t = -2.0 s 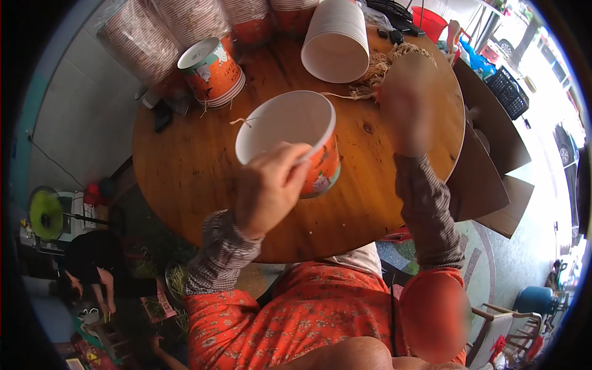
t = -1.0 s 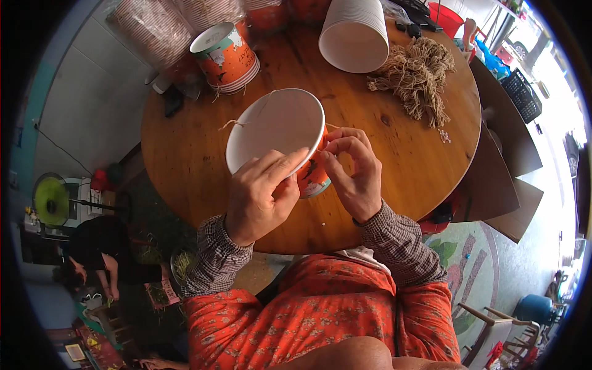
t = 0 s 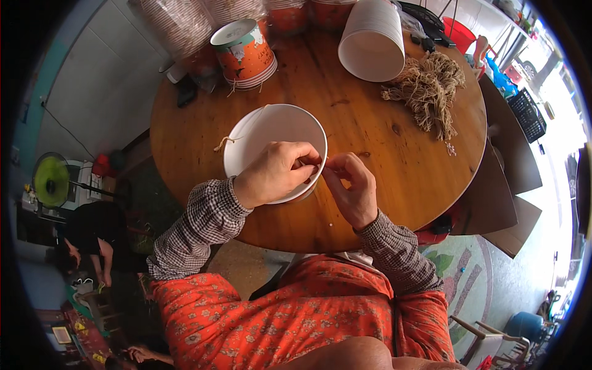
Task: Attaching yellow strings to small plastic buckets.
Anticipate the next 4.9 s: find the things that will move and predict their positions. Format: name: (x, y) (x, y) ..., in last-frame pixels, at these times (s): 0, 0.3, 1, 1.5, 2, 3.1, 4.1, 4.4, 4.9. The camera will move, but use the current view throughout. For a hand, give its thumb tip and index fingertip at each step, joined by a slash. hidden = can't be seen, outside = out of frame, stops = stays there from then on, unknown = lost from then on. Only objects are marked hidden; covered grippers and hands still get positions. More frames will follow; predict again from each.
orange Halloween bucket: (276, 151) (276, 151) (281, 154) (283, 154) (290, 158) (298, 167) (280, 168) (292, 156) (295, 150)
yellow string: (321, 166) (321, 167) (338, 152) (324, 155) (330, 163) (304, 179) (285, 183) (272, 161) (276, 154)
left hand: (313, 169)/(316, 163) (313, 166)/(315, 162) (311, 163)/(311, 165) (313, 152)/(312, 138) (328, 164)/(324, 122) (294, 163)/(293, 158) (267, 168)/(279, 163) (264, 145)/(271, 145) (274, 146)/(275, 146)
right hand: (325, 170)/(329, 166) (323, 171)/(327, 165) (351, 146)/(346, 122) (340, 172)/(325, 144) (350, 137)/(349, 118) (322, 202)/(324, 196) (279, 159)/(276, 155) (281, 153)/(284, 154) (284, 158)/(287, 151)

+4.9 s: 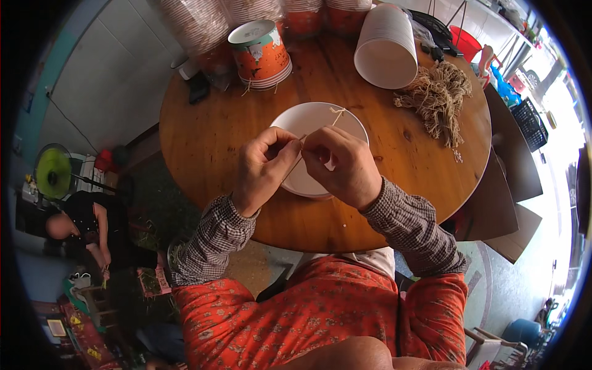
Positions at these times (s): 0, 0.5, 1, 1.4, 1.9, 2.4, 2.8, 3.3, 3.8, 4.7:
orange Halloween bucket: (318, 150) (321, 147) (321, 150) (321, 146) (336, 156) (321, 138) (286, 16) (256, 45) (263, 42) (271, 51)
yellow string: (300, 153) (308, 150) (304, 163) (319, 150) (344, 165) (330, 190) hidden hidden hidden hidden
left hand: (298, 145)/(298, 146) (300, 149)/(300, 142) (297, 142)/(308, 141) (306, 162)/(309, 153) (317, 186)/(311, 187) (314, 187)/(314, 179) (240, 41)/(239, 40) (244, 81)/(246, 78) (236, 51)/(221, 44) (293, 101)/(294, 101)
right hand: (307, 158)/(311, 151) (317, 149)/(320, 143) (317, 152)/(312, 137) (324, 127)/(330, 122) (391, 77)/(387, 77) (377, 122)/(372, 139) (365, 168)/(364, 142) (370, 161)/(365, 145) (295, 48)/(298, 24) (409, 98)/(410, 93)

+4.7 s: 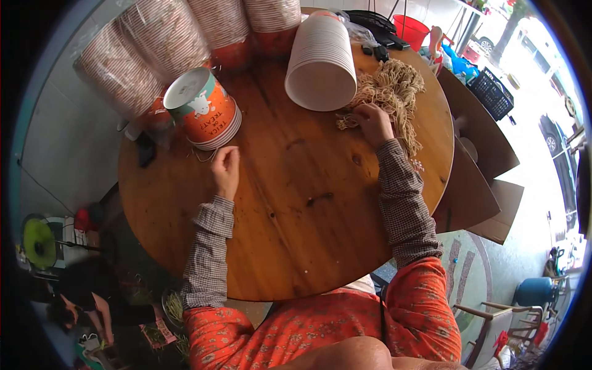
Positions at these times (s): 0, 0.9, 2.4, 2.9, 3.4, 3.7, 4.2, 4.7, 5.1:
orange Halloween bucket: hidden hidden (273, 123) (299, 132) (299, 134) stops
yellow string: hidden hidden (350, 143) (350, 161) stops
left hand: (234, 150)/(235, 149) (297, 108)/(288, 99) (300, 173)/(291, 156) (298, 175)/(292, 160) (300, 178)/(295, 164) (304, 178)/(299, 165) (302, 175)/(299, 173) (302, 178)/(301, 175) (300, 181)/(304, 172)
right hand: (355, 115)/(355, 109) (361, 104)/(359, 100) (314, 162)/(312, 160) (312, 173)/(310, 171) (315, 171)/(313, 172) (313, 173)/(314, 172) (311, 178)/(315, 175) (309, 175)/(310, 174) (312, 173)/(312, 171)

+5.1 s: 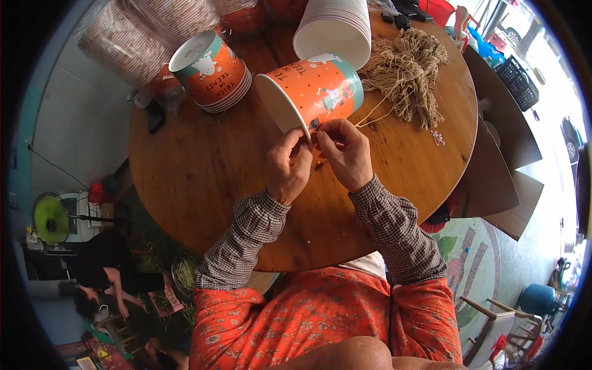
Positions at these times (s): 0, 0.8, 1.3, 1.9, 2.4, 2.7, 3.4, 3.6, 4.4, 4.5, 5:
orange Halloween bucket: (309, 94) (304, 98) (282, 95) (278, 93) (295, 89) (298, 90) (300, 95) (295, 92) (311, 96) stops
yellow string: (364, 121) (361, 122) (359, 117) (362, 117) (378, 116) (353, 127) (354, 116) (351, 115) (358, 121) (358, 121) (363, 120)
left hand: (306, 142)/(311, 132) (306, 139)/(310, 134) (300, 133)/(304, 131) (332, 128)/(334, 122) (333, 137)/(335, 131) (335, 128)/(337, 124) (344, 115)/(348, 113) (342, 108)/(342, 104) (350, 122)/(349, 116) (349, 124)/(349, 116) (347, 130)/(345, 127)
right hand: (319, 133)/(320, 132) (318, 141)/(320, 137) (321, 133)/(328, 124) (329, 141)/(327, 128) (344, 131)/(345, 125) (354, 121)/(356, 113) (351, 125)/(353, 113) (354, 127)/(359, 112) (360, 125)/(359, 122) (359, 125)/(359, 123) (376, 115)/(376, 114)

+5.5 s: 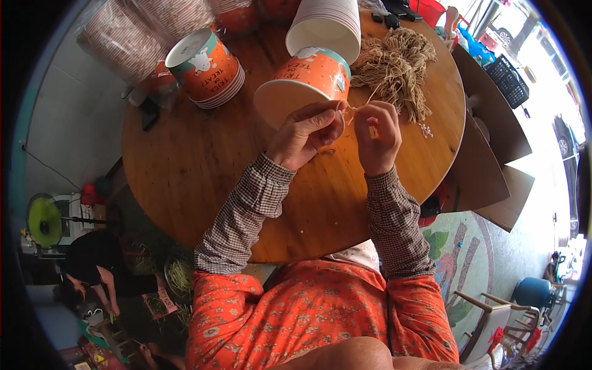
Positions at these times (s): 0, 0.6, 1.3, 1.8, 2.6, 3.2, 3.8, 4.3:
yellow string: (352, 111) (344, 111) (340, 111) (339, 111) (338, 118) (339, 116) (342, 112) (344, 115)
left hand: (330, 110)/(344, 111) (337, 117)/(342, 116) (335, 114)/(336, 116) (335, 114)/(335, 116) (334, 118)/(331, 115) (331, 117)/(334, 119) (333, 114)/(340, 116) (335, 118)/(341, 115)
right hand: (356, 113)/(360, 109) (346, 119)/(344, 108) (343, 121)/(345, 112) (344, 118)/(345, 112) (341, 126)/(344, 120) (343, 121)/(343, 115) (345, 120)/(347, 112) (346, 120)/(349, 115)

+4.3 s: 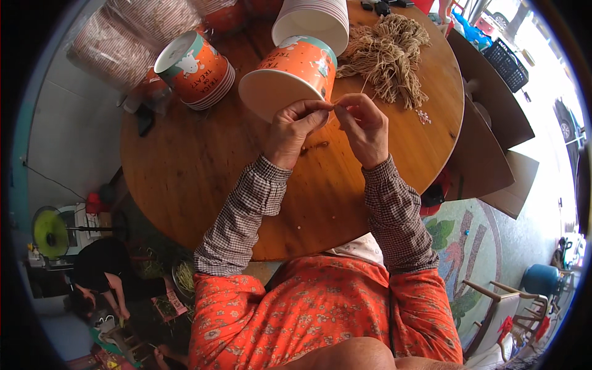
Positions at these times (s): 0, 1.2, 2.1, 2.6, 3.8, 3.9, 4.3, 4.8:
orange Halloween bucket: (290, 80) (289, 79) (288, 77) (322, 149) (294, 113) (295, 111) (305, 107) (312, 114)
yellow string: (334, 106) (332, 115) (324, 112) (306, 105) (314, 113) (320, 104) (333, 101) (336, 105)
left hand: (324, 110)/(330, 106) (322, 124)/(319, 124) (324, 120)/(319, 117) (281, 125)/(278, 121) (309, 137)/(306, 137) (312, 138)/(309, 139) (320, 141)/(317, 137) (320, 157)/(318, 151)
right hand: (336, 111)/(339, 106) (345, 105)/(345, 106) (331, 115)/(327, 102) (339, 80)/(330, 71) (324, 91)/(333, 86) (332, 74)/(341, 70) (350, 67)/(357, 64) (353, 70)/(359, 60)

